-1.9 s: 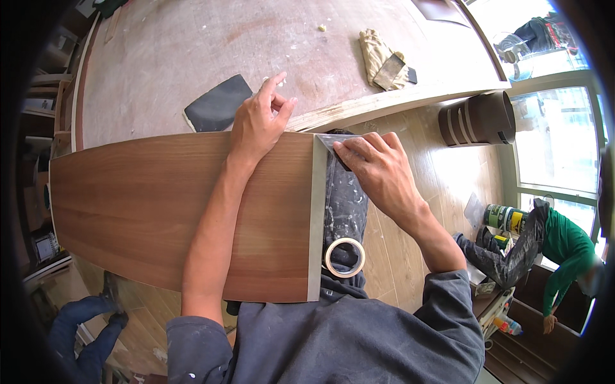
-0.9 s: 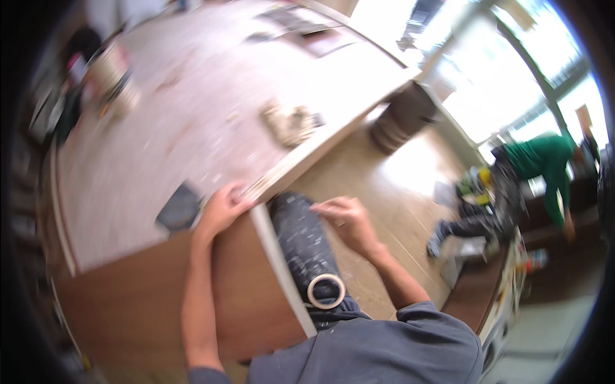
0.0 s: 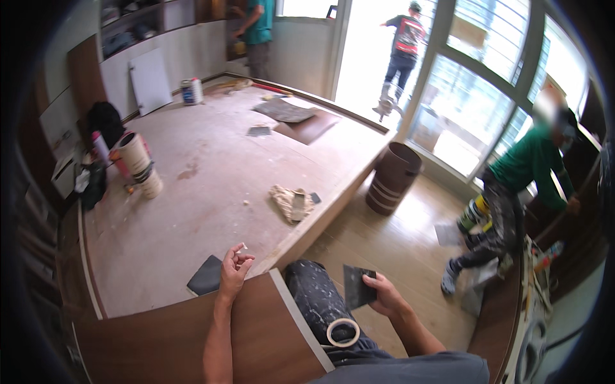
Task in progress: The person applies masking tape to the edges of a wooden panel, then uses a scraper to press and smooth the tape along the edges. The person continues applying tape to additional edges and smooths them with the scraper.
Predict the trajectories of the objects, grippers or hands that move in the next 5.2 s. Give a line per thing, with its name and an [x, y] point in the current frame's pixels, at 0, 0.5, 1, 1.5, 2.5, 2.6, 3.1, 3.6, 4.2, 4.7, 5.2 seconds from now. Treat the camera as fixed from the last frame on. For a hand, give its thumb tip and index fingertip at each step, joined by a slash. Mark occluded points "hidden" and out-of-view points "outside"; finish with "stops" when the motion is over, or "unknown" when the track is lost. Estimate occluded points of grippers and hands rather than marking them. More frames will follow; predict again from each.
brown wooden panel: [192, 346] [201, 340] [211, 322] [180, 309] [181, 313] [173, 310] [173, 310] [173, 310] [173, 310] [170, 310] [165, 309]
dark flat scraper blade: [358, 287] [297, 334] [276, 314] [256, 264] [254, 240] [258, 217] [267, 219] stops
roll of masking tape: [343, 332] [343, 332] [343, 332] [343, 332] [343, 332] [343, 332] [343, 332] [343, 332] [336, 333] [334, 325] [226, 265]
left hand: [248, 263]/[240, 245] [115, 366]/[105, 364] [120, 343]/[113, 343] [144, 379]/[145, 371] outside/[163, 375] outside outside outside outside [179, 363]/[182, 359] [175, 372]/[179, 369]
right hand: [362, 278]/[353, 277] [296, 326]/[291, 326] [272, 304]/[269, 305] [256, 249]/[253, 251] [255, 225]/[254, 227] [263, 207]/[263, 208] [286, 186]/[290, 175] [322, 311]/[317, 295] [326, 331]/[319, 320] [322, 327]/[315, 319] [242, 278]/[238, 272]

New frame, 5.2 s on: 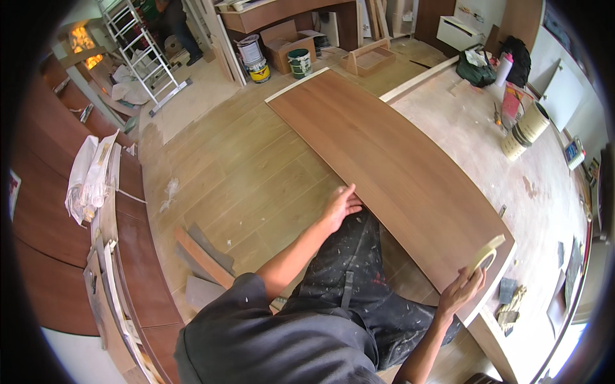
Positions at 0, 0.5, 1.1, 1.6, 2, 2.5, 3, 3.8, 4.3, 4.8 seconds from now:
brown wooden panel: [404, 173] [400, 172] [396, 169] [393, 172] [393, 173] [388, 174] [386, 174] [384, 173] stops
roll of masking tape: [483, 260] [475, 249] [478, 256] stops
left hand: [352, 184]/[353, 188] [304, 132]/[306, 135] [315, 143]/[312, 145] [271, 126]/[273, 126] [264, 112]/[267, 108] stops
right hand: [466, 274]/[470, 269] [464, 257]/[472, 251] [468, 266]/[477, 259] [470, 266]/[479, 262] stops

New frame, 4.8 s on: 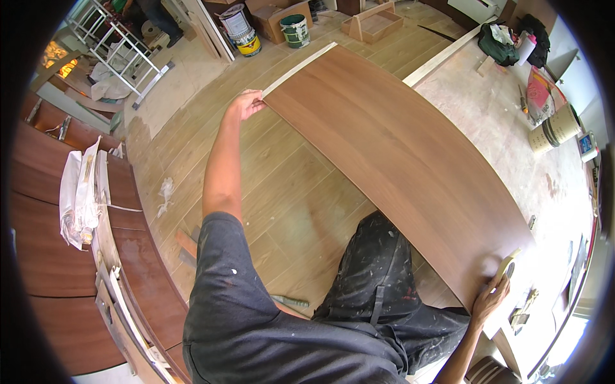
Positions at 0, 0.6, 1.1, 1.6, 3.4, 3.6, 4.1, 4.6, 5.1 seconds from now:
brown wooden panel: [408, 168] [409, 170] [413, 167] [417, 167] [424, 170] stops
roll of masking tape: [505, 270] [506, 270] [506, 269] [509, 268] [455, 343] [456, 350] [457, 350] [463, 346] [469, 342]
left hand: [262, 96]/[262, 91] [261, 97]/[263, 91] [265, 99]/[264, 95] [302, 200]/[303, 201] [465, 331]/[469, 331] [461, 333]/[467, 334] [463, 340]/[472, 334] [462, 347]/[468, 344] [462, 345]/[465, 342]
right hand: [498, 278]/[504, 273] [497, 279]/[504, 275] [496, 279]/[504, 274] [492, 279]/[500, 272] [462, 342]/[467, 335] [459, 346]/[466, 344] [463, 345]/[468, 347] stops

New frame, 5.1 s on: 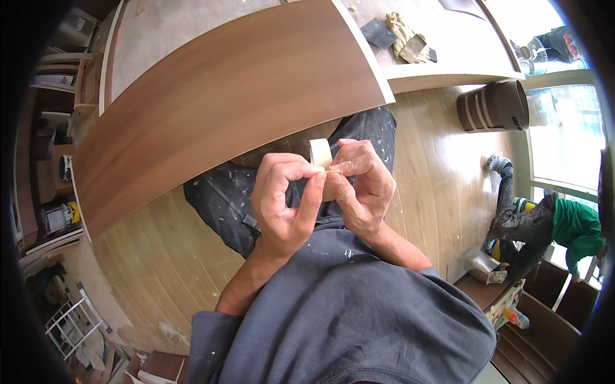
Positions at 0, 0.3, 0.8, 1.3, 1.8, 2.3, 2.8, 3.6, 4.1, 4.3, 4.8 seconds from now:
roll of masking tape: [322, 161] [311, 163] [292, 167] [281, 163] [236, 168] [217, 160] [211, 166] [157, 209] [136, 208] [131, 207] [120, 206]
left hand: [317, 175]/[309, 172] [297, 173]/[271, 136] [298, 180]/[286, 169] [260, 161]/[252, 161] [168, 171]/[155, 165] [148, 194]/[170, 179] [165, 180]/[176, 179] [130, 218]/[134, 219] [90, 234]/[92, 235] [93, 231]/[95, 233] [96, 231]/[98, 233]
right hand: [322, 176]/[332, 172] [319, 164]/[324, 162] [312, 149]/[310, 150] [290, 188]/[304, 130] [265, 163]/[259, 141] [238, 171]/[215, 138] [233, 173]/[206, 150] [159, 215]/[130, 214] [106, 220]/[103, 222] [108, 221]/[108, 220] [104, 225]/[107, 222]

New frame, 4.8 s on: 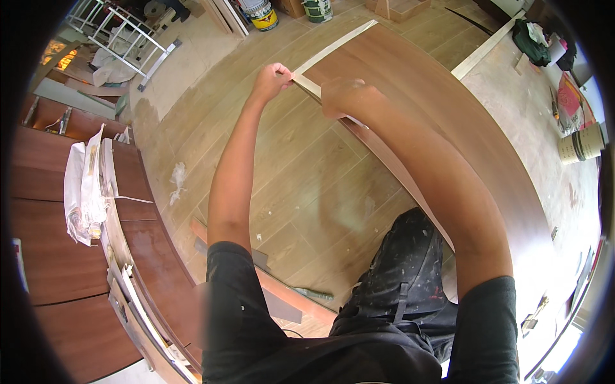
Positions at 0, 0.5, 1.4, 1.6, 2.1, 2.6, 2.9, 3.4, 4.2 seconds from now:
roll of masking tape: [354, 117] [357, 116] [363, 113] [365, 113] [360, 114] [358, 115] [363, 115] [361, 115] [370, 132]
left hand: [293, 74]/[289, 76] [294, 74]/[290, 76] [297, 74]/[292, 76] [299, 74]/[293, 76] [296, 77]/[285, 61] [284, 91]/[281, 67] [304, 76]/[304, 78] [325, 85]/[328, 91] [317, 83]/[318, 86]
right hand: [339, 108]/[335, 106] [336, 113]/[331, 104] [344, 104]/[340, 104] [346, 103]/[340, 100] [346, 107]/[341, 104] [341, 106]/[334, 101] [344, 109]/[340, 102] [340, 106]/[338, 103] [365, 121]/[350, 111]

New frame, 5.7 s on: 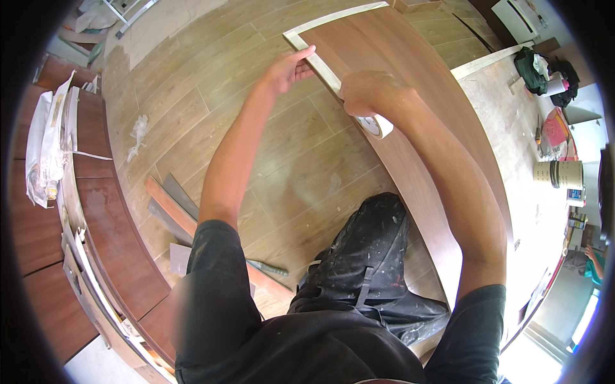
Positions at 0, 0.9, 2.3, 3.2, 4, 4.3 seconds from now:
brown wooden panel: [447, 144] [447, 148] [452, 166] stops
roll of masking tape: [374, 123] [370, 122] hidden hidden hidden [399, 164]
left hand: [315, 48]/[315, 53] [294, 26]/[295, 33] [338, 72]/[336, 76] [340, 73]/[337, 77] [339, 75]/[335, 80] [359, 112]/[353, 119]
right hand: [363, 104]/[359, 107] [359, 105]/[359, 105] [396, 148]/[379, 132] [387, 152]/[380, 145] stops

